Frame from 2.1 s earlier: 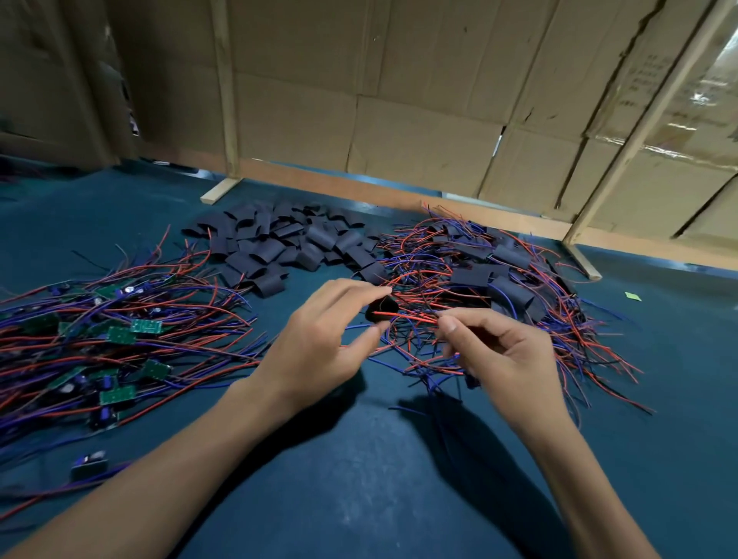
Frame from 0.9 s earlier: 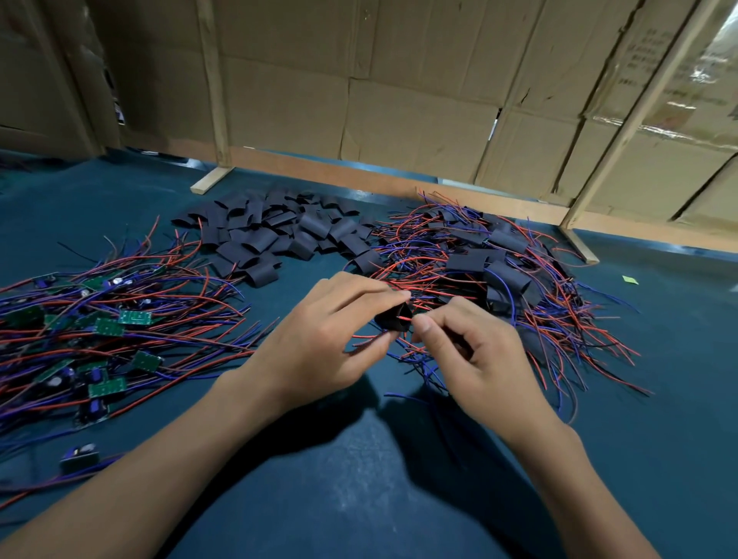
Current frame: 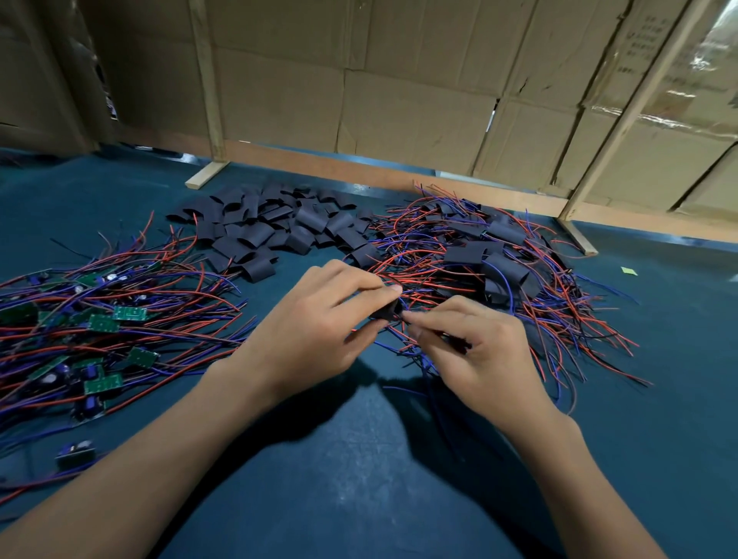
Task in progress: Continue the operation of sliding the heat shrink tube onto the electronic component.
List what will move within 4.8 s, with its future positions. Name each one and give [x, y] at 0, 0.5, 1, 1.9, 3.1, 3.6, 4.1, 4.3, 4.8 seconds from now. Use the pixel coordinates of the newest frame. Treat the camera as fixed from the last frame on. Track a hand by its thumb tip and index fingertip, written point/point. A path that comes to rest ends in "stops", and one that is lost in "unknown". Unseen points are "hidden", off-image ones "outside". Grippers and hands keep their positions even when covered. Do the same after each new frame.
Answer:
black heat shrink tube: [387, 309] [357, 299] [368, 295] [369, 295] [458, 228] hidden hidden hidden hidden
small circuit board with red and blue wires: [454, 343] [425, 348] [422, 355] [398, 312] [458, 228] hidden hidden hidden hidden
black heat shrink tube: [257, 267] [257, 267] [257, 267] [257, 267] hidden hidden [272, 288] [286, 295] [337, 308]
left hand: [381, 314]/[388, 284] [355, 298]/[363, 292] [366, 300]/[369, 280] [365, 299]/[369, 279] [454, 231]/[453, 215] [489, 210]/[486, 170] [244, 280]/[235, 280] [275, 283]/[265, 265] [318, 305]/[320, 299]
right hand: [415, 326]/[407, 312] [414, 337]/[413, 340] [443, 310]/[426, 262] [417, 321]/[412, 315] [457, 294]/[473, 262] [449, 314]/[453, 270] [428, 324]/[423, 281] [422, 328]/[415, 287] [404, 327]/[397, 305]

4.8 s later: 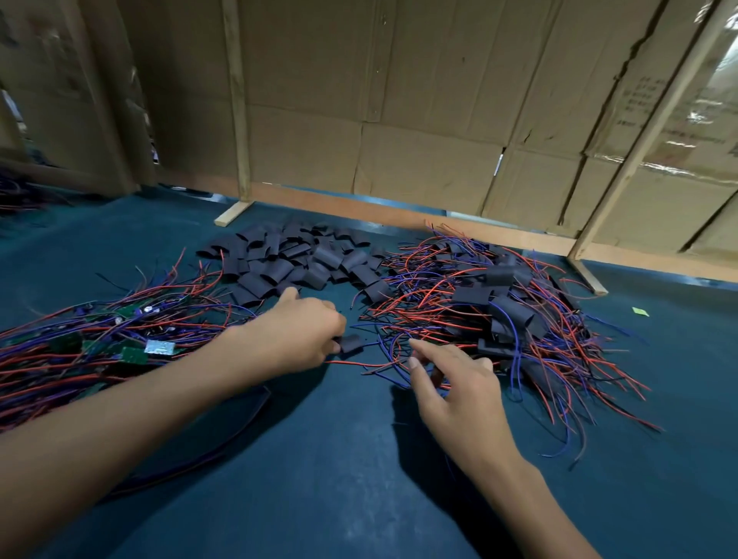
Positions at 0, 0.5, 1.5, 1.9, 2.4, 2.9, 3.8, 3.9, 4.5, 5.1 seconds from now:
black heat shrink tube: [349, 345] [381, 373] [441, 343] [437, 346] [444, 330] [482, 317] [467, 315] [459, 319] stops
small circuit board with red and blue wires: hidden hidden hidden [272, 300] [358, 298] [370, 345] [389, 396] [384, 394] [372, 391] [366, 395]
left hand: [332, 340]/[333, 333] [381, 370]/[383, 357] [190, 352]/[193, 333] [288, 301]/[294, 286] [352, 263]/[374, 263] [385, 298]/[410, 316] [392, 350]/[430, 331] [399, 340]/[436, 321] [407, 324]/[420, 297] [410, 323]/[417, 313]
right hand: [413, 364]/[407, 342] [392, 368]/[382, 351] [439, 343]/[436, 339] [435, 344]/[433, 339] [445, 339]/[437, 326] [489, 316]/[487, 319] [464, 325]/[468, 316] [455, 330]/[457, 318] [451, 327]/[451, 329] [460, 326]/[454, 326]

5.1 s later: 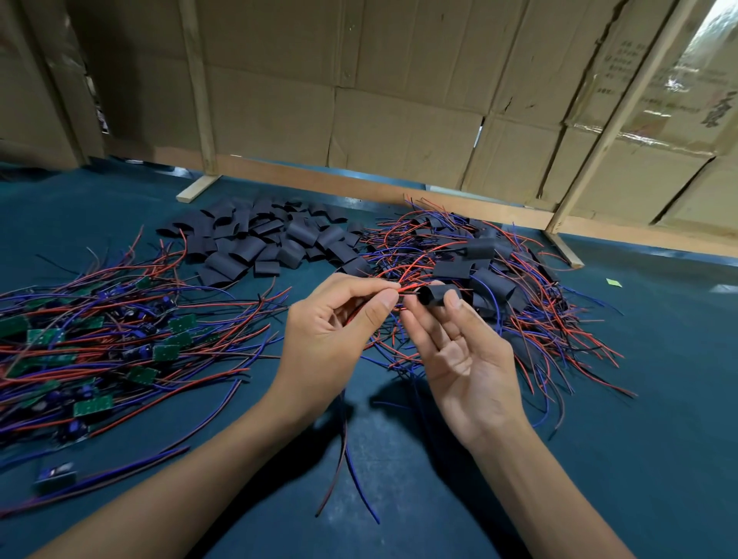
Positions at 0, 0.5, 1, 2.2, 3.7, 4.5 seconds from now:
black heat shrink tube: [437, 295] [432, 305] [469, 299] [418, 309] [420, 323] [455, 250]
small circuit board with red and blue wires: [344, 375] [346, 370] [358, 347] [405, 311] [410, 326] [452, 259]
left hand: [389, 298]/[396, 287] [410, 330]/[405, 298] [380, 354]/[369, 346] [394, 321]/[394, 308] [394, 330]/[402, 319] [385, 309]/[380, 284]
right hand: [441, 299]/[436, 300] [428, 312]/[426, 301] [463, 301]/[474, 298] [428, 302]/[411, 307] [421, 302]/[407, 316] [456, 255]/[460, 210]

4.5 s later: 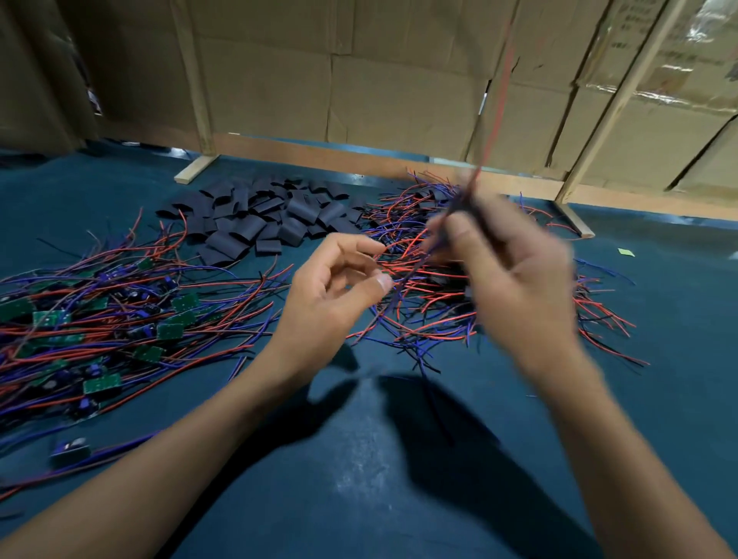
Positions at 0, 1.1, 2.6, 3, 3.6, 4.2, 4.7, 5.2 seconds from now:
small circuit board with red and blue wires: [454, 226] [372, 287] [582, 214] [513, 228] [479, 239] [478, 228] [470, 229] [382, 261]
black heat shrink tube: hidden hidden [341, 229] [343, 263] [341, 268] [348, 271] [344, 268] [340, 275]
left hand: [387, 281]/[381, 256] [377, 239]/[382, 239] [344, 255]/[342, 214] [339, 280]/[342, 251] [340, 283]/[341, 253] [349, 291]/[349, 251] [347, 285]/[345, 248] [339, 280]/[346, 262]
right hand: [459, 222]/[463, 174] [327, 310]/[348, 314] [525, 169]/[509, 187] [439, 212]/[440, 224] [420, 231]/[423, 242] [426, 223]/[431, 237] [423, 227]/[424, 228] [375, 284]/[360, 258]

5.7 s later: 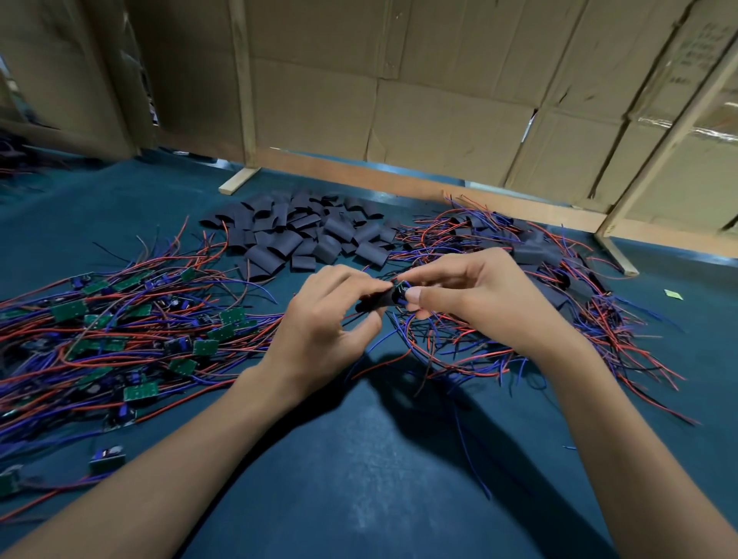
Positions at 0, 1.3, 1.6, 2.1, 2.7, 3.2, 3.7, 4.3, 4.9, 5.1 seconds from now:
small circuit board with red and blue wires: [401, 294] [395, 295] [525, 253] [517, 256] [525, 255] [534, 254] stops
black heat shrink tube: [379, 300] [393, 295] [525, 253] [517, 256] [525, 255] [534, 254] stops
small circuit board with red and blue wires: [233, 316] [233, 316] [232, 322] [229, 333] [402, 266] [436, 314] [510, 288] [520, 285] [513, 265] [507, 263]
black heat shrink tube: hidden hidden hidden hidden hidden hidden hidden [305, 246] [380, 284] [367, 283]
left hand: [372, 305]/[380, 284] [387, 306]/[391, 271] [287, 283]/[256, 269] [242, 323]/[252, 319] [399, 256]/[410, 251] [434, 308]/[433, 309] [270, 261]/[273, 244] [304, 260]/[286, 252] [379, 295]/[375, 278] [369, 287]/[365, 274]
right hand: [414, 293]/[405, 282] [404, 303]/[395, 279] [525, 263]/[532, 243] [535, 253]/[532, 249] [462, 226]/[451, 250] [433, 273]/[410, 281] [473, 245]/[455, 260] [467, 247]/[463, 250] [453, 244]/[455, 246] [449, 254]/[451, 255]

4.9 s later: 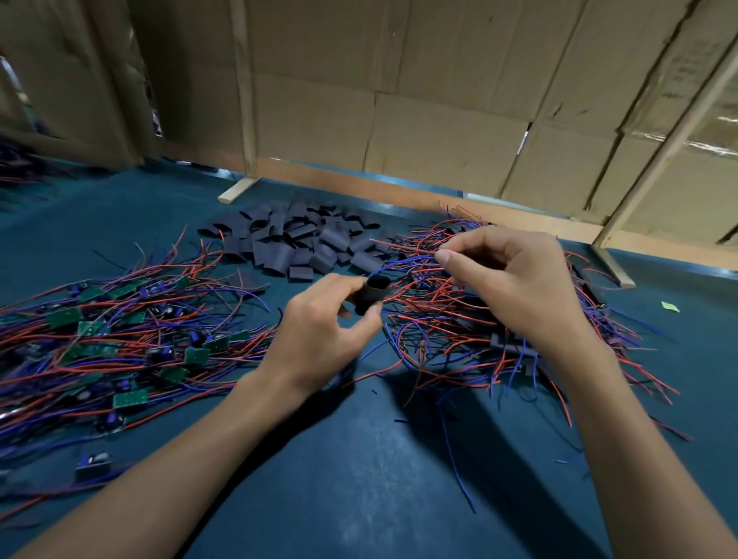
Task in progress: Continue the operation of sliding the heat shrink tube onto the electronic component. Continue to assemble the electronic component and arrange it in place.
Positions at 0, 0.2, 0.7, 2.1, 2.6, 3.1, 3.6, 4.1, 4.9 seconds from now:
small circuit board with red and blue wires: [498, 277] [492, 275] [469, 285] [385, 287] [384, 291] [389, 291] [382, 297] [389, 301] [498, 273]
black heat shrink tube: [370, 294] [357, 292] [370, 292] [370, 287] [373, 291] [378, 291] [376, 298] [396, 301] [501, 274]
left hand: [369, 304]/[365, 287] [359, 297]/[356, 284] [361, 299]/[361, 271] [355, 297]/[357, 270] [358, 300]/[360, 270] [363, 298]/[368, 270] [362, 301]/[365, 282] [379, 301]/[383, 278] [295, 304]/[294, 294]
right hand: [441, 255]/[443, 257] [437, 265]/[439, 265] [429, 287]/[426, 284] [394, 297]/[398, 295] [385, 299]/[396, 305] [397, 291]/[407, 295] [404, 313]/[399, 305] [392, 317]/[396, 287] [495, 261]/[518, 218]

